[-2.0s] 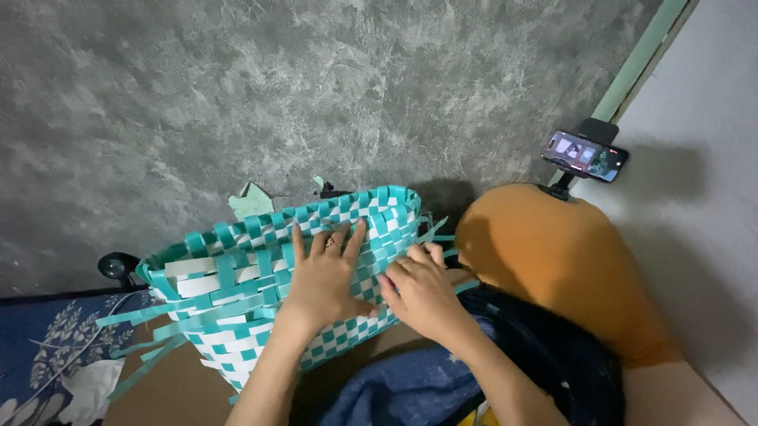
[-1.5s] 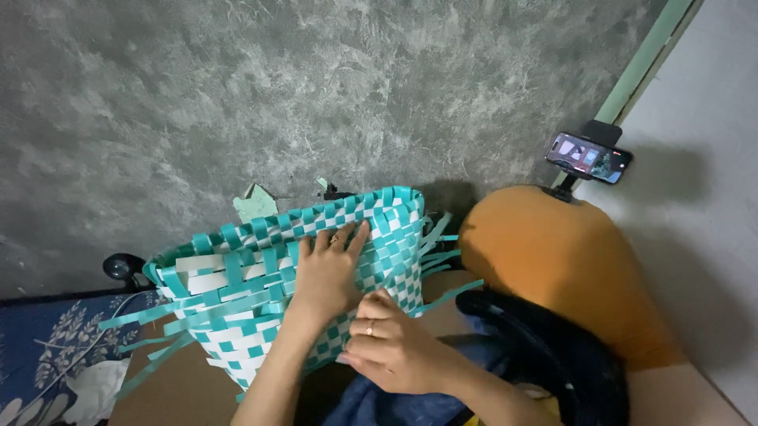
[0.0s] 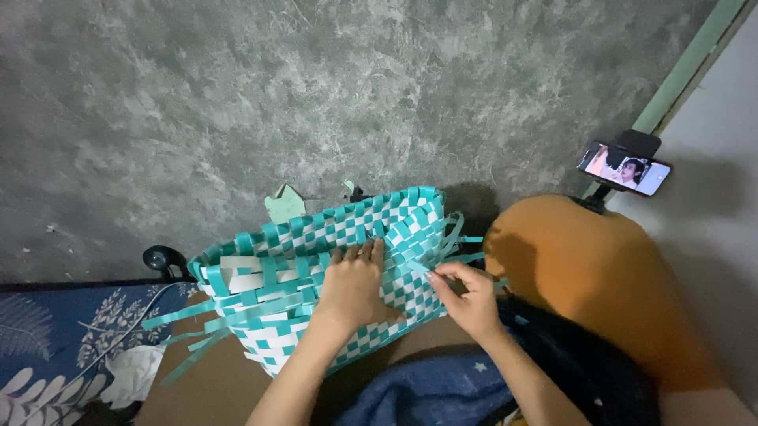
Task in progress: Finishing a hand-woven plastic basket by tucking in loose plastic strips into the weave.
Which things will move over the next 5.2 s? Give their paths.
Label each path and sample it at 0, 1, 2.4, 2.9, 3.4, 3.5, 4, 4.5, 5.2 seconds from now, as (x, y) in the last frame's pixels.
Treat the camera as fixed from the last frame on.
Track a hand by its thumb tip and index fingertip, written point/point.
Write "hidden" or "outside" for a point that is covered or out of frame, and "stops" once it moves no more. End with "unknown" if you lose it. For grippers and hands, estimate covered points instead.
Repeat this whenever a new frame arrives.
teal plastic strip: (423, 270) (430, 278) (425, 274) (398, 300) hidden hidden hidden (406, 281) (421, 290)
left hand: (402, 320)/(380, 240) (402, 320)/(385, 239) (405, 323)/(382, 231) (405, 315)/(389, 231) (392, 320)/(382, 230) (392, 323)/(380, 233) (382, 290)/(387, 238) (388, 332)/(383, 246) (385, 331)/(383, 256)
right hand: (431, 272)/(432, 279) (431, 278)/(438, 292) (423, 275)/(435, 279) (395, 297)/(417, 285) (418, 283)/(421, 298) (411, 289)/(419, 305) (366, 351)/(376, 353) (412, 294)/(414, 292) (423, 290)/(432, 304)

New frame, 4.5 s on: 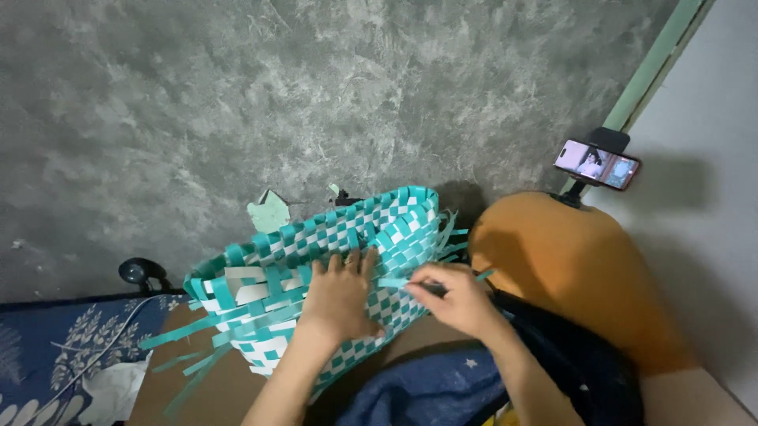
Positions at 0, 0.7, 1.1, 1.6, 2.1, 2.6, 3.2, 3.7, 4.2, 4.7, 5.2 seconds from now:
teal and white woven basket: (317, 284) (317, 285) (317, 285) (317, 286) (321, 285) (332, 285) stops
teal plastic strip: (398, 283) (412, 291) (416, 290) hidden hidden hidden (389, 295) (392, 309) (399, 304) (403, 299) (406, 295)
left hand: (381, 335)/(373, 249) (379, 334)/(374, 259) (378, 334)/(376, 253) (383, 333)/(374, 246) (379, 327)/(380, 246) (383, 321)/(387, 252) (379, 323)/(373, 247) (384, 324)/(370, 253) (388, 326)/(371, 252) (397, 338)/(388, 256) (377, 339)/(383, 258)
right hand: (404, 295)/(406, 294) (415, 291)/(424, 305) (409, 291)/(413, 299) (378, 308)/(405, 303) (384, 322)/(396, 338) (346, 414)/(354, 405) (397, 313)/(395, 310) (396, 308)/(412, 320) (404, 298)/(414, 310) (407, 305)/(417, 314) (410, 294)/(416, 308)

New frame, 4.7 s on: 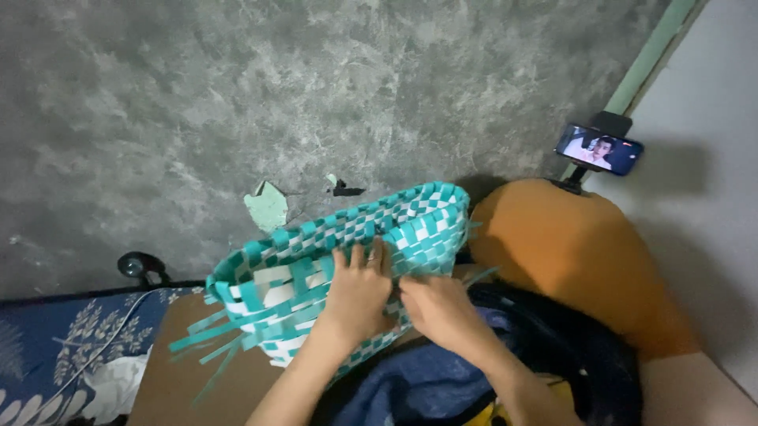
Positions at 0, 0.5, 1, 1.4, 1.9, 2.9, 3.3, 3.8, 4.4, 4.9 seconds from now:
teal and white woven basket: (339, 272) (333, 273) (338, 271) (340, 271) (337, 272) (338, 266) (343, 264) (350, 261) stops
teal plastic strip: (403, 289) (407, 284) (410, 283) (406, 282) (393, 289) (387, 304) (383, 312) (376, 332) (416, 382) (361, 358)
left hand: (398, 328)/(387, 246) (379, 329)/(383, 247) (380, 325)/(382, 246) (381, 324)/(381, 242) (384, 327)/(383, 242) (379, 293)/(383, 239) (373, 279)/(380, 231) (389, 308)/(383, 237) (371, 296)/(373, 237) (361, 279)/(365, 238)
right hand: (408, 294)/(418, 304) (410, 283)/(417, 298) (411, 280)/(424, 295) (411, 279)/(421, 293) (401, 285)/(405, 297) (397, 295)/(400, 299) (362, 352)/(384, 366) (344, 415)/(360, 408) (368, 357)/(368, 345) (373, 349)/(358, 333)

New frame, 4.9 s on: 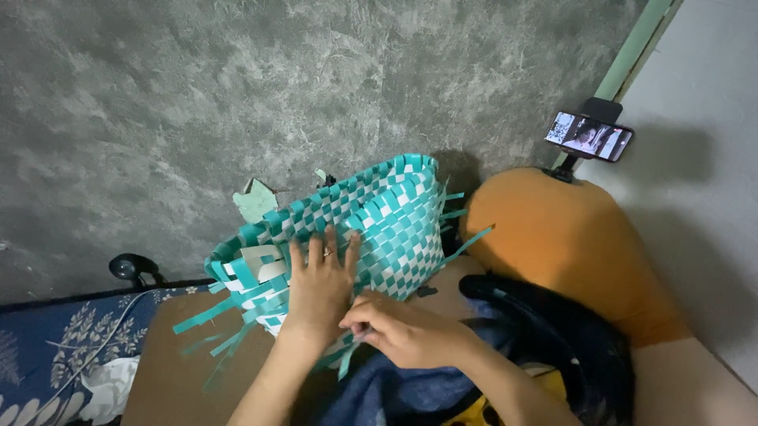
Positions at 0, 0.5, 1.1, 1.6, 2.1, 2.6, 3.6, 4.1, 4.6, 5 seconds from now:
teal and white woven basket: (336, 253) (336, 254) (335, 254) (336, 256) (337, 254) (342, 259) (353, 257) (341, 253) stops
teal plastic strip: (351, 353) (364, 285) (386, 271) (389, 271) (389, 271) (393, 279) (390, 277) stops
left hand: (352, 274)/(355, 233) (368, 315)/(343, 237) (362, 312)/(344, 253) (362, 312)/(344, 250) (362, 311)/(347, 251) (370, 322)/(356, 245) (378, 321)/(376, 229) (373, 304)/(352, 232) (375, 304)/(354, 240) (380, 304)/(354, 233)
right hand: (362, 344)/(347, 328) (379, 294)/(380, 298) (396, 277)/(403, 292) (396, 276)/(404, 290) (398, 273)/(408, 290) (402, 276)/(412, 297) (396, 281)/(394, 291) (392, 275)/(400, 290) (394, 282)/(403, 296) (383, 270)/(392, 276)

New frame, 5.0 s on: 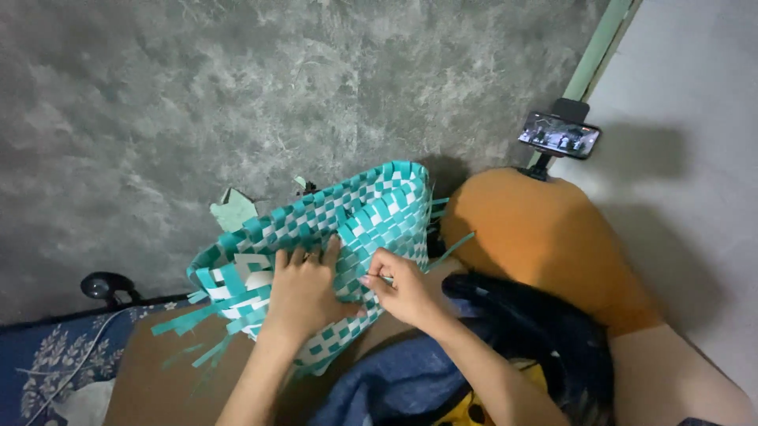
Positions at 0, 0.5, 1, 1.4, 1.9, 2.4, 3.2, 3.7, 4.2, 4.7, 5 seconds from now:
teal and white woven basket: (320, 263) (318, 260) (318, 259) (320, 259) (319, 253) (317, 253) (336, 261) (338, 262) (340, 261) (329, 254) (337, 253)
teal plastic strip: (372, 277) (368, 274) (351, 302) (341, 304) (341, 327) (318, 362) hidden hidden hidden (360, 284) (354, 299)
left hand: (361, 308)/(333, 238) (358, 306)/(334, 233) (342, 323)/(334, 238) (341, 322)/(338, 238) (341, 315)/(337, 234) (322, 285)/(332, 233) (321, 310)/(332, 242) (326, 326)/(342, 245) (324, 311)/(344, 247) (329, 330)/(327, 229) (345, 332)/(335, 237)
right hand: (364, 274)/(373, 279) (364, 273)/(370, 271) (359, 281)/(360, 287) (342, 299)/(361, 291) (326, 358)/(339, 363) (328, 326)/(319, 313) (328, 348)/(328, 343) (325, 345)/(332, 343) (326, 347)/(330, 344) (353, 316)/(357, 313) (366, 307)/(366, 301)

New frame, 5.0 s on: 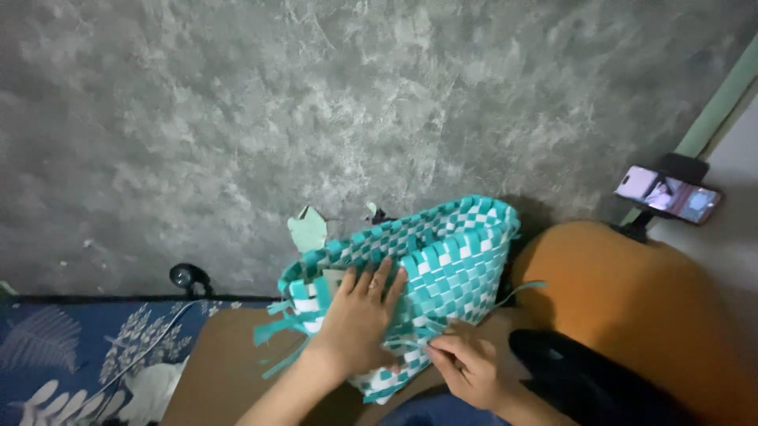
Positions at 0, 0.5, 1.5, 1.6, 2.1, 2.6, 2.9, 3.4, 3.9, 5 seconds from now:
teal and white woven basket: (403, 286) (401, 288) (410, 275) (410, 275) (406, 274) (403, 276) (411, 276) (419, 277) (416, 272) (417, 267)
teal plastic strip: (417, 338) (415, 358) (435, 330) (433, 330) (444, 312) (441, 313) (437, 315) (433, 323) stops
left hand: (399, 371)/(404, 269) (401, 371)/(402, 271) (392, 361)/(404, 278) (391, 361)/(404, 277) (391, 321)/(394, 269) (320, 331)/(311, 321) (309, 319)/(311, 328) (315, 287)/(314, 301) (319, 291)/(312, 278) (284, 248)/(295, 239)
right hand: (429, 350)/(429, 344) (411, 368)/(417, 366) (443, 326)/(445, 332) (437, 330)/(440, 337) (460, 319)/(459, 324) (454, 326)/(453, 325) (453, 329)/(453, 324) (442, 335)/(441, 335) (438, 336)/(439, 336) (437, 337)/(436, 339)

